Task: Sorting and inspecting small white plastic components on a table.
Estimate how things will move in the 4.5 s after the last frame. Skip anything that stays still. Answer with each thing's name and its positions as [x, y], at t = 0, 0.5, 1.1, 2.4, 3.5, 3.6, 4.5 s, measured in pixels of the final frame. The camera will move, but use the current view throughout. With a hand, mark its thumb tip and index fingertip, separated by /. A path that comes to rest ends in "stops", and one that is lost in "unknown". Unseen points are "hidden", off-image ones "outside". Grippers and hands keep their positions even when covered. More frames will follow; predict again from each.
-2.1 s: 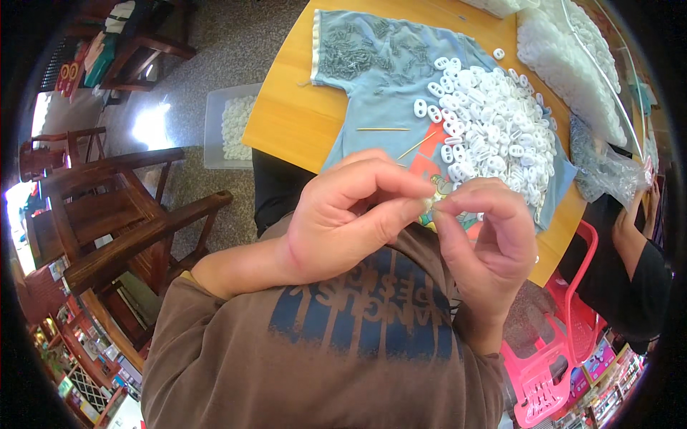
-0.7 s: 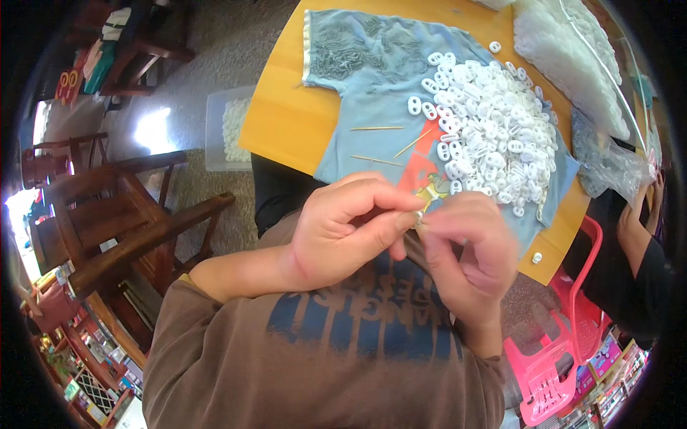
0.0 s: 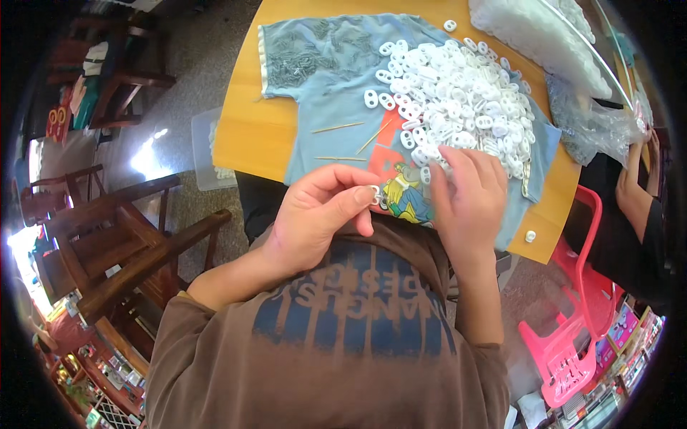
small white plastic cord-lock plunger: [376, 195] [369, 189] [395, 195] [405, 186] [414, 198] [415, 198] [420, 222]
white oval two-hole cord-lock housing: hidden [435, 161] [424, 187] [420, 188] [428, 202] [429, 202] [429, 217]
small metal springs: [384, 197] [377, 189] [404, 194] hidden hidden hidden hidden
left hand: [364, 191]/[375, 181] [357, 184]/[368, 173] [383, 189]/[389, 178] [392, 187]/[400, 174] [398, 205]/[415, 166] [399, 205]/[415, 167] [405, 228]/[417, 187]
right hand: [444, 168]/[450, 156] [439, 165]/[442, 153] [445, 192]/[428, 167] [420, 194]/[416, 160] [414, 214]/[428, 172] [414, 216]/[429, 173] [418, 242]/[422, 185]

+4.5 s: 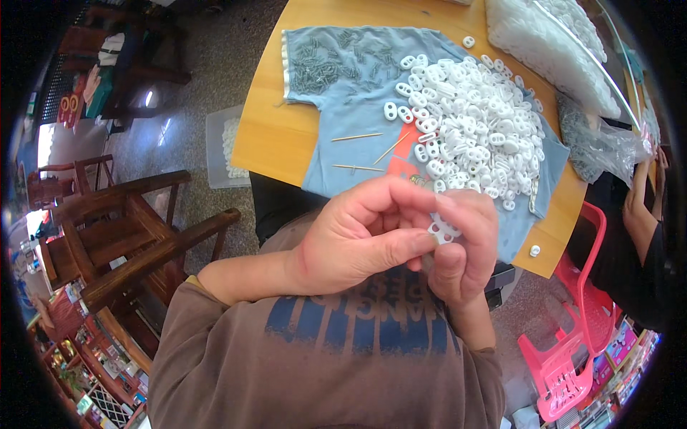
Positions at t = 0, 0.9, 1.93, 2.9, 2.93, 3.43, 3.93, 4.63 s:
small white plastic cord-lock plunger: [436, 233] [439, 228] hidden hidden hidden [419, 288] [404, 311] hidden
white oval two-hole cord-lock housing: [444, 228] [447, 219] hidden hidden hidden [430, 287] [415, 312] hidden
left hand: [421, 238]/[434, 200] [424, 243]/[433, 203] [447, 228]/[454, 210] [436, 223]/[446, 212] [434, 225]/[443, 214] [404, 289]/[430, 263] [391, 312]/[416, 293] [213, 177]/[213, 167]
right hand: [433, 251]/[440, 199] [453, 242]/[453, 191] [478, 232]/[473, 197] [463, 213]/[458, 197] [461, 217]/[455, 200] [407, 312]/[439, 281] [380, 327]/[416, 317] [343, 261]/[338, 254]

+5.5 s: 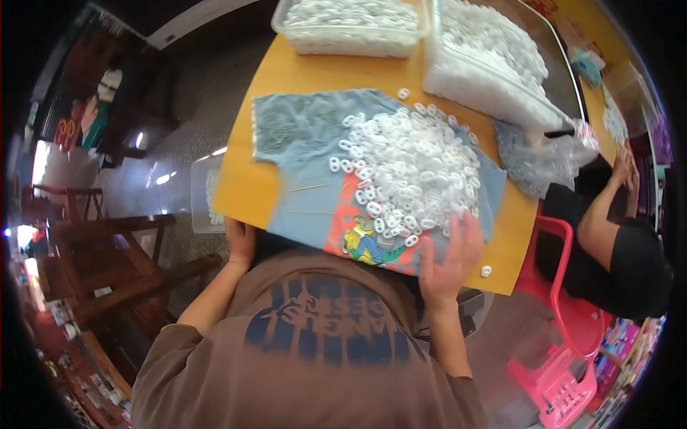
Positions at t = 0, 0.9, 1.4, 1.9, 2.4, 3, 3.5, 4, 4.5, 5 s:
small metal springs: hidden hidden hidden hidden hidden hidden hidden hidden [316, 162] [332, 218]
left hand: [251, 214]/[246, 206] [248, 184]/[248, 176] [182, 195]/[183, 190] [356, 221]/[375, 208] [368, 222]/[388, 210] [381, 237]/[388, 224] [299, 227]/[302, 212] [290, 212]/[287, 195] [290, 215]/[285, 197] [300, 218]/[309, 196]
right hand: [431, 240]/[453, 221] [430, 236]/[444, 221] [417, 234]/[422, 214] [431, 233]/[442, 219] [429, 235]/[440, 221] [441, 238]/[448, 227] [336, 184]/[331, 168] [329, 171]/[323, 159] [323, 167]/[322, 160] [335, 223]/[345, 212]

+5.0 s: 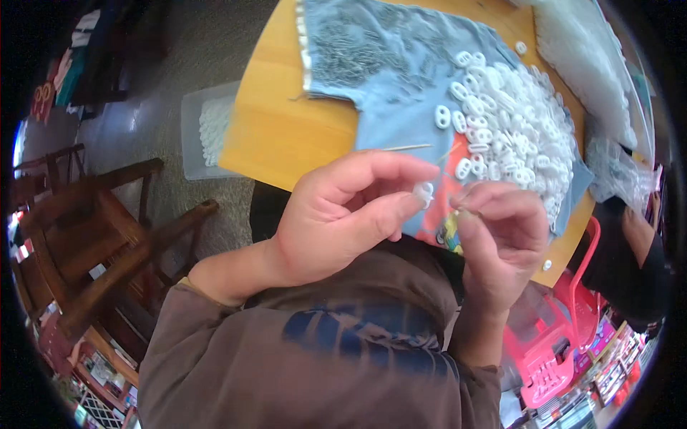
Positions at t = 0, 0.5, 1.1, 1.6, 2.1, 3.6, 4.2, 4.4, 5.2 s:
small white plastic cord-lock plunger: [425, 194] [464, 235] [463, 228] [459, 227] [457, 225] [435, 217] [426, 194] [436, 200] [488, 239]
small metal springs: [456, 209] [471, 233] [469, 232] [466, 227] [460, 227] [442, 218] [435, 196] [444, 205] [495, 245]
white oval two-hole cord-lock housing: hidden hidden hidden hidden hidden hidden [518, 233] [514, 230] [503, 246]
left hand: [410, 204]/[424, 167] [446, 242]/[461, 225] [448, 244]/[463, 217] [442, 231]/[459, 214] [442, 229]/[456, 212] [422, 218]/[438, 204] [416, 193]/[425, 178] [426, 200]/[435, 184] [475, 239]/[488, 221]
right hand: [457, 217]/[485, 208] [480, 238]/[496, 224] [477, 236]/[492, 223] [466, 238]/[484, 229] [458, 237]/[481, 233] [442, 227]/[459, 224] [514, 243]/[527, 239] [511, 241]/[530, 229] [497, 258]/[514, 244]

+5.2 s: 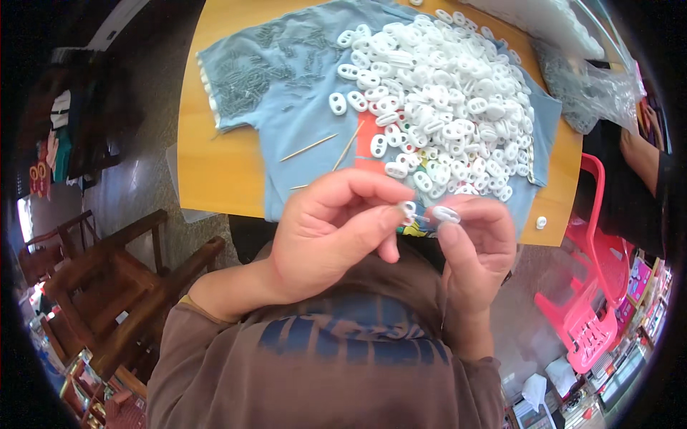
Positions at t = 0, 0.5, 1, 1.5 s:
white oval two-hole cord-lock housing: [445, 214] [436, 219] [437, 219] [427, 218]
right hand: [442, 230]/[459, 209] [440, 229]/[446, 203] [442, 223]/[443, 197] [433, 221]/[433, 197]

